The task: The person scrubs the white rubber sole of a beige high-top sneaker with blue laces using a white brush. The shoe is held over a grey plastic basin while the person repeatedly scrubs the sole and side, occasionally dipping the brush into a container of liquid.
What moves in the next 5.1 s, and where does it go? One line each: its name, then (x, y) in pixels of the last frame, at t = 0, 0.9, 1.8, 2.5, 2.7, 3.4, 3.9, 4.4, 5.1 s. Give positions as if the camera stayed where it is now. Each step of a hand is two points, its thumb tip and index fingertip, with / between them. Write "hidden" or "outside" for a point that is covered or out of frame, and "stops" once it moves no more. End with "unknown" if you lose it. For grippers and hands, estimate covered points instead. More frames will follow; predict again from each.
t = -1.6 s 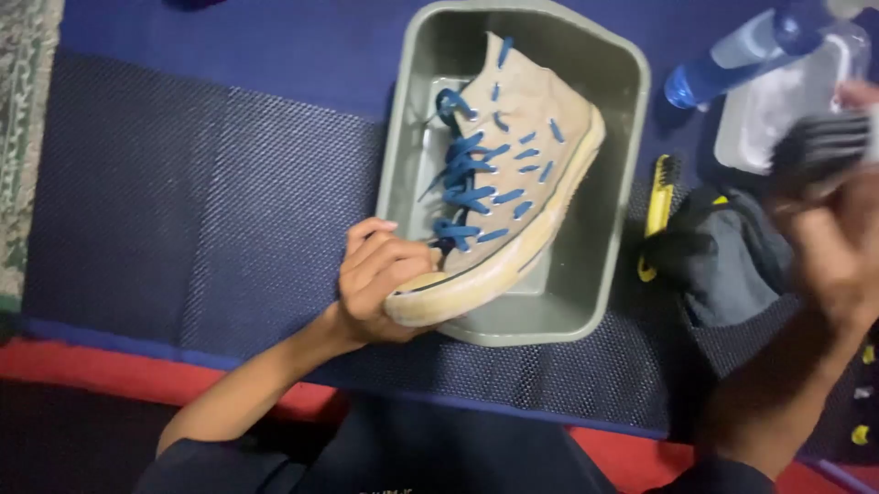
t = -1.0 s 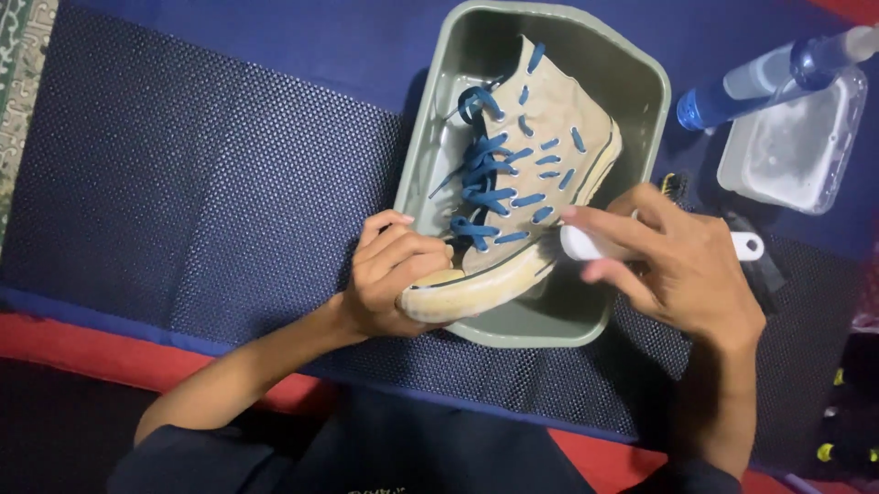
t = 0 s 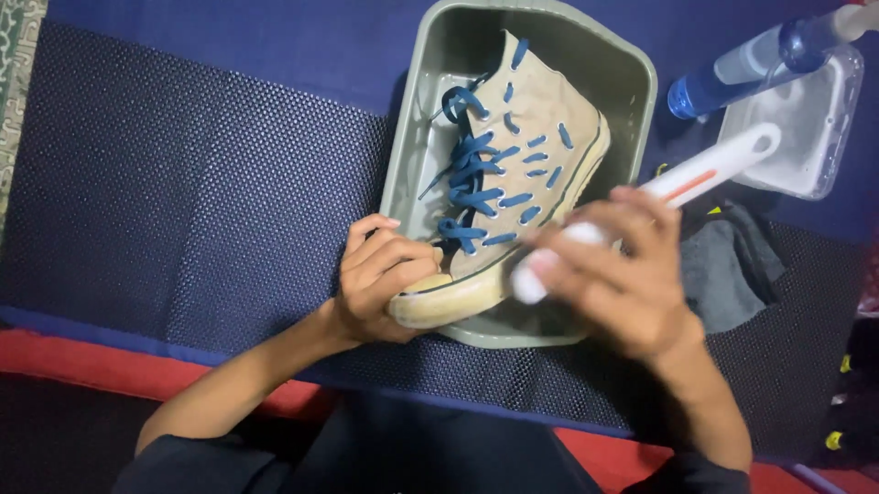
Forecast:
white scrub brush with orange stripe: (646, 206) (623, 273) (572, 323) (572, 294) (596, 256) (641, 241) (649, 222) (652, 203) (665, 185)
left hand: (443, 307)/(436, 274) (434, 304)/(439, 274) (423, 288)/(439, 273) (429, 307)/(435, 278) (427, 284)/(441, 278) (441, 316)/(440, 273) (450, 309)/(435, 272) stops
right hand: (547, 271)/(541, 260) (454, 353)/(474, 351) (382, 354)/(363, 350) (385, 356)/(391, 360) (425, 335)/(415, 343) (534, 308)/(527, 299) (569, 279)/(562, 269) (588, 252)/(580, 249) (600, 243)/(580, 215)

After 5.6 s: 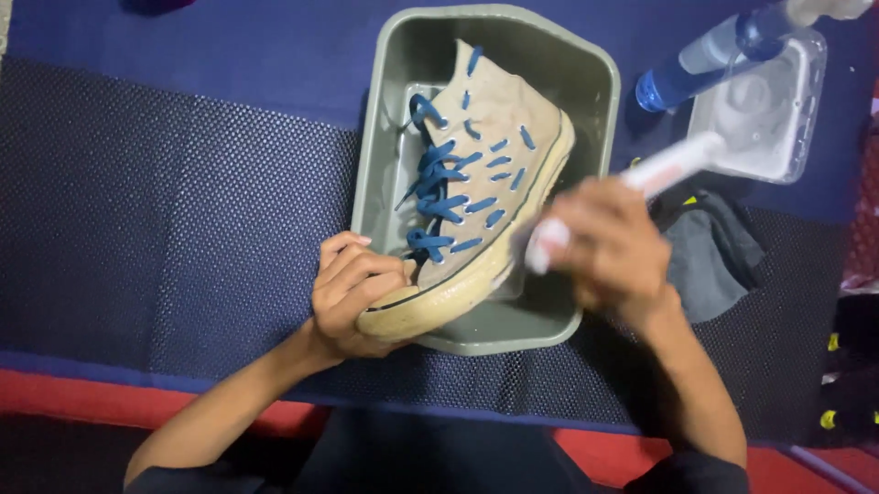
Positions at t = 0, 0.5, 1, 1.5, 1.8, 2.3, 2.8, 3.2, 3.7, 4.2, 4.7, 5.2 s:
beige high-top sneaker with blue laces: (482, 192) (484, 193) (483, 194) (482, 194) (483, 193) (484, 193) (480, 191) (480, 192) (480, 191) (479, 192) (465, 200) (467, 200)
white scrub brush with orange stripe: (622, 196) (626, 207) (619, 221) (618, 241) (611, 234) (621, 230) (628, 195) (637, 174) (629, 177) (627, 199) (618, 215) (619, 183)
left hand: (428, 324)/(410, 288) (427, 310)/(409, 293) (424, 309)/(409, 292) (422, 311)/(409, 292) (422, 311)/(410, 290) (425, 315)/(412, 293) (424, 317)/(411, 290) (424, 317)/(412, 289) (424, 318)/(408, 289) (427, 312)/(407, 292) (411, 315)/(379, 280) (407, 324)/(384, 282)
right hand: (569, 283)/(545, 253) (540, 281)/(523, 267) (523, 282)/(504, 286) (510, 315)/(494, 314) (516, 303)/(509, 311) (528, 292)/(511, 302) (556, 256)/(538, 245) (579, 183)/(566, 174) (571, 202)/(553, 197) (553, 238)/(537, 236) (548, 220)/(538, 215) (559, 289)/(527, 240)

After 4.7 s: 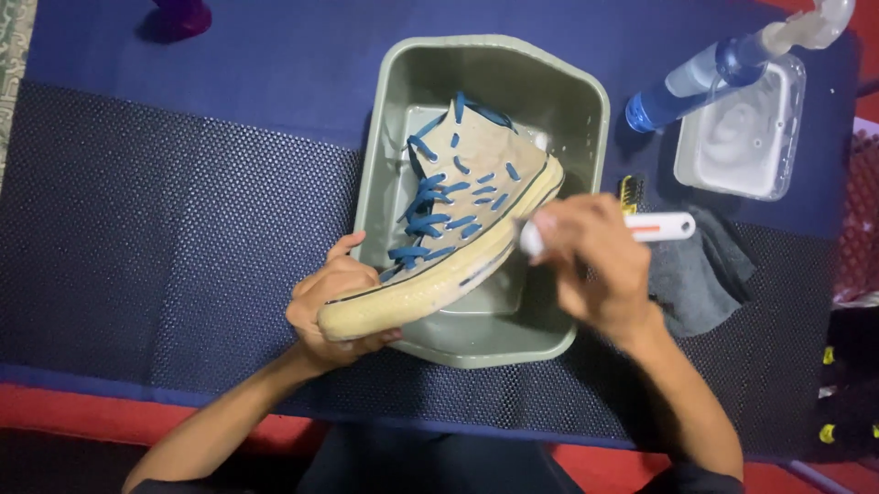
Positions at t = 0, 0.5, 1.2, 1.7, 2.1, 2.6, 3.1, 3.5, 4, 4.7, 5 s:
white scrub brush with orange stripe: (606, 232) (604, 201) (629, 175) (620, 175) (615, 187) (595, 213) (589, 209) (593, 189) (591, 192) (589, 222) (592, 229)
right hand: (539, 236)/(529, 231) (549, 303)/(518, 256) (562, 190)/(553, 197) (561, 198)/(551, 213) (551, 226)/(545, 243) (546, 298)/(506, 269) (510, 268)/(503, 257) (540, 236)/(519, 220) (543, 277)/(524, 234) (499, 305)/(479, 295) (508, 321)/(487, 298)

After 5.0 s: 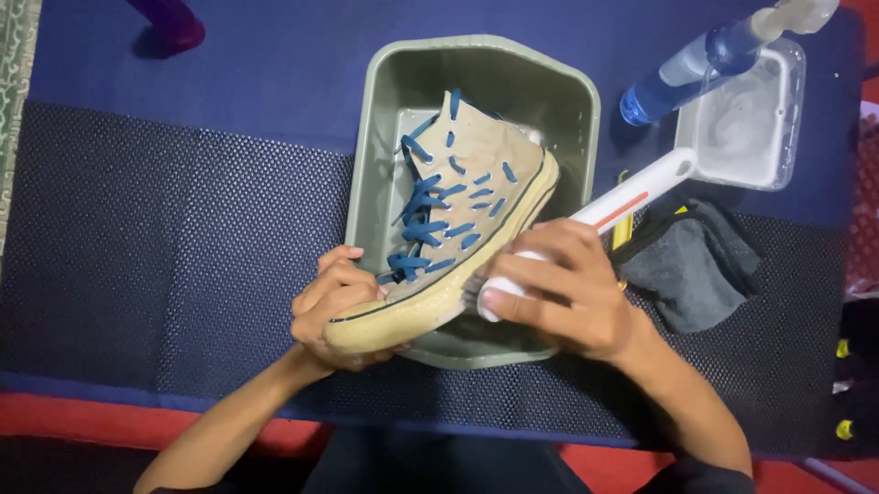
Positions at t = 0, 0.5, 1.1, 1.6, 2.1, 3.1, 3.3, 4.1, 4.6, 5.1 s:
beige high-top sneaker with blue laces: (457, 222) (456, 220) (457, 219) (459, 223) (459, 221) (457, 220) (459, 218) (438, 226) stops
white scrub brush with orange stripe: (585, 226) (585, 214) (595, 215) (584, 229) (575, 238) (605, 186) (617, 185) (615, 201) (608, 218) (599, 226)
left hand: (403, 333)/(383, 301) (401, 332)/(383, 299) (403, 335)/(383, 299) (405, 340)/(384, 302) (408, 332)/(384, 300) (407, 338)/(384, 300) (412, 334)/(386, 297) (383, 333)/(360, 301) (389, 336)/(364, 305) (391, 339)/(363, 304)
right hand: (503, 321)/(483, 298) (522, 309)/(488, 288) (539, 272)/(516, 279) (503, 314)/(471, 304) (501, 270)/(487, 258) (543, 246)/(527, 241) (553, 211)/(546, 222) (549, 209)/(534, 202) (537, 207)/(528, 185) (532, 218)/(527, 193)

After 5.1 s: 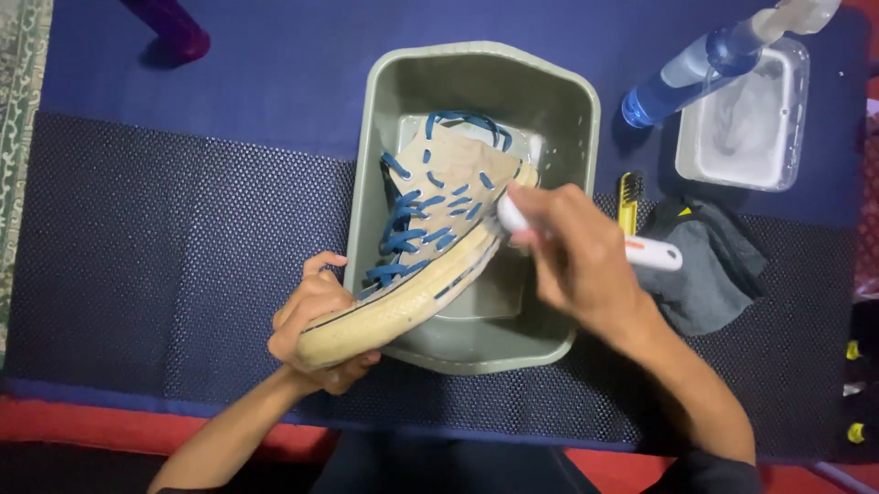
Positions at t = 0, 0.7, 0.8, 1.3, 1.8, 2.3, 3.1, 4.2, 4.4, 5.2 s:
beige high-top sneaker with blue laces: (431, 239) (430, 236) (429, 236) (427, 232) (432, 238) (435, 236) (454, 230) (456, 233) (456, 230) (450, 228)
white scrub brush with orange stripe: (589, 236) (599, 276) (598, 278) (626, 240) (573, 200) (572, 196) (588, 227) (567, 224) (575, 201) (579, 198)
left hand: (383, 349)/(356, 314) (380, 343)/(354, 310) (378, 343)/(354, 310) (376, 342)/(351, 308) (386, 347)/(359, 312) (389, 345)/(362, 311) (405, 350)/(373, 303) (396, 349)/(377, 313) (400, 352)/(377, 308) (404, 350)/(375, 301)
right hand: (522, 228)/(516, 203) (529, 247)/(516, 220) (524, 249)/(515, 218) (539, 199)/(535, 170) (512, 236)/(493, 219) (510, 225)/(500, 211) (485, 290)/(471, 263) (466, 310)/(444, 293) (508, 251)/(484, 242) (536, 231)/(514, 249)

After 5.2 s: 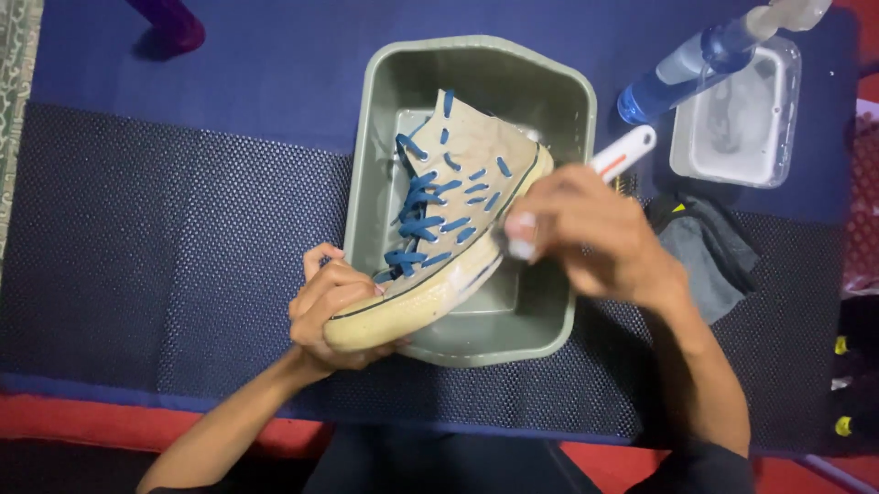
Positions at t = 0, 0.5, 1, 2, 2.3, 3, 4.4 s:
beige high-top sneaker with blue laces: (452, 220) (447, 217) (445, 217) (444, 216) (448, 221) (447, 214) (404, 247)
white scrub brush with orange stripe: (581, 188) (600, 179) (596, 181) (574, 185) (563, 202) (546, 224) (559, 278)
left hand: (406, 340)/(377, 292) (401, 332)/(371, 288) (396, 333)/(368, 288) (396, 327)/(368, 287) (408, 331)/(379, 288) (410, 333)/(377, 287) (345, 354)/(321, 314)
right hand: (539, 221)/(517, 239) (559, 208)/(524, 224) (536, 206)/(512, 213) (521, 225)/(505, 220) (468, 275)/(452, 260) (452, 304)/(442, 279) (480, 272)/(489, 234)

